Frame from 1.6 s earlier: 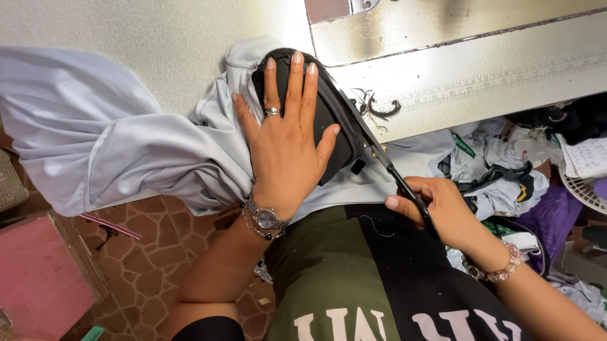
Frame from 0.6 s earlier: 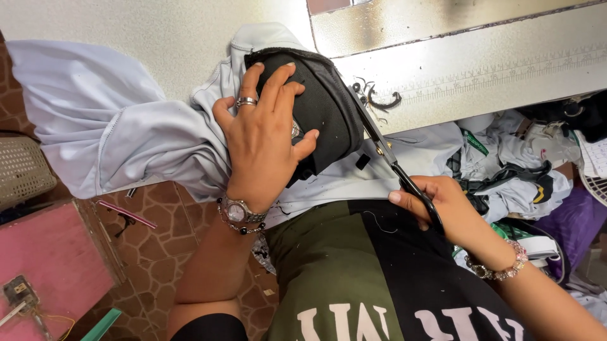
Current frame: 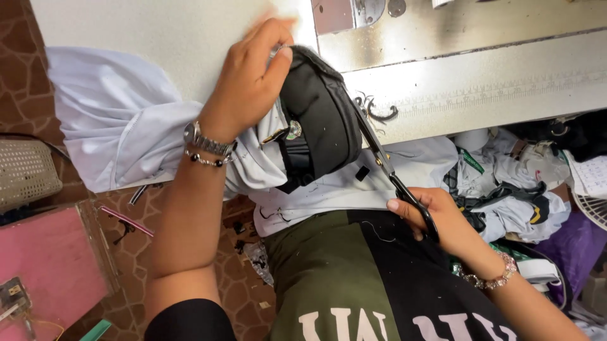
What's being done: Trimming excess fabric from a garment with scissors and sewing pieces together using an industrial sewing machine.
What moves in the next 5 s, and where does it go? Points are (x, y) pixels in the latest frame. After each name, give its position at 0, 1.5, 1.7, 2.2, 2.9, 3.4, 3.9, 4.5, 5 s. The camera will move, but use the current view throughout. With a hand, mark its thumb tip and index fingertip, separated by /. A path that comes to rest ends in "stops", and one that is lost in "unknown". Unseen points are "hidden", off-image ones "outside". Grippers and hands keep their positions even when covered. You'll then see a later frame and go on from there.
large black tailor's scissors: (387, 170) (382, 160) (385, 163) (382, 158) (383, 160) (387, 174) (389, 172) (387, 173) (384, 170)
light grey shirt with black collar: (190, 128) (208, 121) (209, 121) (211, 124) (190, 118) (217, 132) (233, 146) (208, 117) (204, 129)
left hand: (280, 52)/(283, 57) (322, 103)/(314, 61) (322, 103)/(314, 60) (331, 117)/(310, 62) (250, 118)/(263, 90) (236, 21)/(275, 7) (288, 63)/(296, 58) (301, 57)/(302, 56) (331, 111)/(311, 55)
right hand: (387, 203)/(418, 222) (380, 192)/(413, 204) (382, 195)/(416, 207) (379, 191)/(419, 199) (383, 195)/(417, 209) (385, 210)/(423, 222) (386, 207)/(424, 218) (384, 207)/(423, 220) (391, 199)/(407, 224)

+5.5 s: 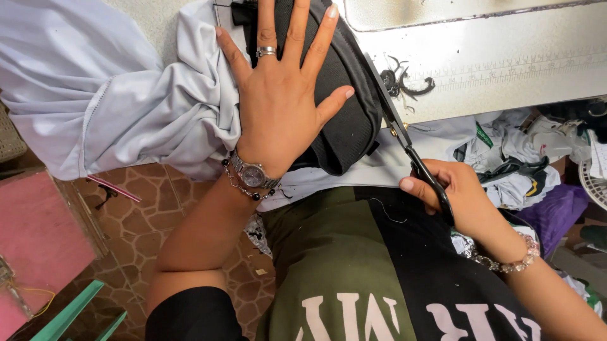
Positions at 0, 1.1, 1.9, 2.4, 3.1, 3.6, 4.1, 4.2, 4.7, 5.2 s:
large black tailor's scissors: (405, 144) (405, 144) (419, 164) (409, 169) (410, 170) (413, 175) (415, 174) (425, 178) (410, 158) (400, 155)
left hand: (355, 83)/(335, 6) (359, 106)/(329, 23) (355, 103)/(322, 17) (354, 98)/(323, 14) (355, 98)/(323, 16) (354, 99)/(322, 16) (355, 99)/(321, 16) (354, 99)/(321, 17) (359, 126)/(330, 36) (360, 126)/(328, 35)
right hand: (399, 181)/(440, 194) (399, 184)/(437, 198) (432, 205)/(439, 220) (402, 210)/(440, 222) (404, 212)/(439, 224) (411, 216)/(440, 231) (414, 215)/(438, 235) (431, 217)/(444, 240) (418, 197)/(432, 214) (395, 198)/(435, 212)

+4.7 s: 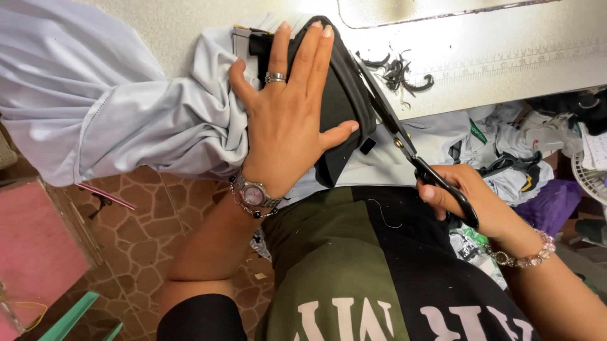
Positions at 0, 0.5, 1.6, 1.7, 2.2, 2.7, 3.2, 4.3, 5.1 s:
large black tailor's scissors: (409, 152) (398, 150) (402, 144) (401, 144) (398, 144) (402, 143) (411, 157) (395, 138) (398, 129)
light grey shirt with black collar: (199, 106) (201, 106) (194, 103) (170, 103) (163, 106) (171, 99) (188, 103) stops
left hand: (357, 121)/(326, 30) (358, 121)/(325, 30) (338, 108)/(320, 34) (289, 77)/(284, 22) outside outside (351, 78)/(331, 1) (348, 84)/outside (352, 100)/(315, 8)
right hand: (418, 189)/(433, 207) (395, 192)/(435, 205) (396, 182)/(436, 202) (396, 182)/(436, 200) (397, 183)/(434, 202) (398, 181)/(436, 199) (436, 189)/(433, 213) (392, 176)/(425, 201) (399, 169)/(442, 187)

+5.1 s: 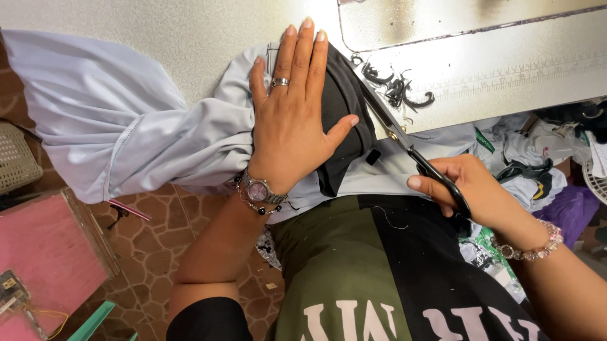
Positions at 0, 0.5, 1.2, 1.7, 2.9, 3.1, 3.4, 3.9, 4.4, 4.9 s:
large black tailor's scissors: (403, 142) (404, 131) (403, 135) (405, 148) (398, 129) (399, 131) (393, 121) (393, 118) (394, 110) (390, 95)
light grey shirt with black collar: (209, 123) (210, 125) (202, 128) (211, 120) (198, 117) stops
left hand: (358, 117)/(322, 36) (359, 118)/(317, 34) (304, 74)/(268, 22) (297, 22)/(304, 12) (314, 74)/(300, 34) (314, 75)/(299, 34) (315, 76)/(298, 34) (315, 77)/(298, 34) (317, 79)/(297, 49) (317, 79)/(285, 29)
right hand: (405, 181)/(448, 198) (404, 173)/(449, 182) (400, 177)/(446, 189) (401, 184)/(446, 200) (398, 169)/(441, 184) (398, 167)/(443, 181) (396, 161)/(438, 172) (393, 162)/(440, 171) (383, 147)/(442, 149) (393, 144)/(448, 145)

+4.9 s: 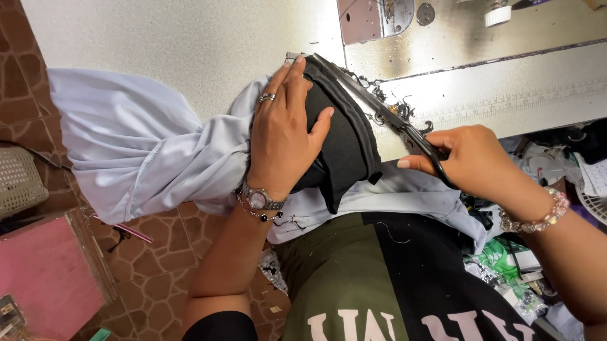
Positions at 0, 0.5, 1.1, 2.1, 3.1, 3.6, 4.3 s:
large black tailor's scissors: (396, 121) (397, 129) (395, 129) (393, 125) (405, 121) (443, 121) (584, 107)
light grey shirt with black collar: (220, 144) (224, 144) (221, 144) (223, 146) (230, 151) (230, 154) (228, 161)
pile of black fabric trimmings: (396, 106) (396, 106) (396, 106) (396, 106) (396, 106) (396, 106) (375, 88)
left hand: (330, 107)/(304, 65) (331, 107)/(307, 64) (330, 107)/(307, 67) (330, 108)/(306, 65) (333, 115)/(316, 92) (331, 112)/(318, 81) (186, 169)/(158, 127)
right hand: (400, 165)/(451, 166) (391, 171)/(449, 170) (401, 166)/(442, 177) (397, 164)/(444, 172) (402, 152)/(436, 164) (433, 153)/(467, 166) (368, 114)/(363, 56)

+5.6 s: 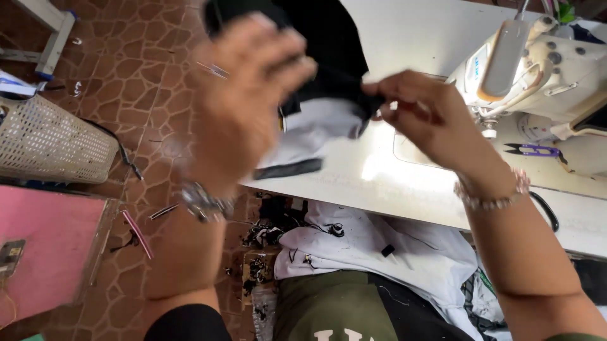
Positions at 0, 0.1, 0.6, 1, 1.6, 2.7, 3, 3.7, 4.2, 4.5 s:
light grey shirt with black collar: (303, 99) (296, 98) (316, 134) (345, 113) (344, 101) (355, 103) (359, 132) (359, 132) (354, 120) (371, 134)
left hand: (293, 78)/(307, 65) (361, 149)/(359, 120) (359, 199)/(366, 181) (327, 93)/(336, 107) (337, 131)/(355, 114) (383, 153)/(376, 142) (399, 197)/(399, 182) (389, 194)/(384, 189) (385, 155)/(388, 148) (397, 114)/(387, 119)
right hand: (379, 109)/(364, 86) (398, 134)/(378, 122) (406, 178)/(396, 174) (444, 143)/(431, 143) (398, 145)/(397, 146) (406, 139)/(407, 134) (412, 144)/(411, 140) (402, 168)/(404, 162) (415, 153)/(415, 151) (397, 173)/(397, 169)

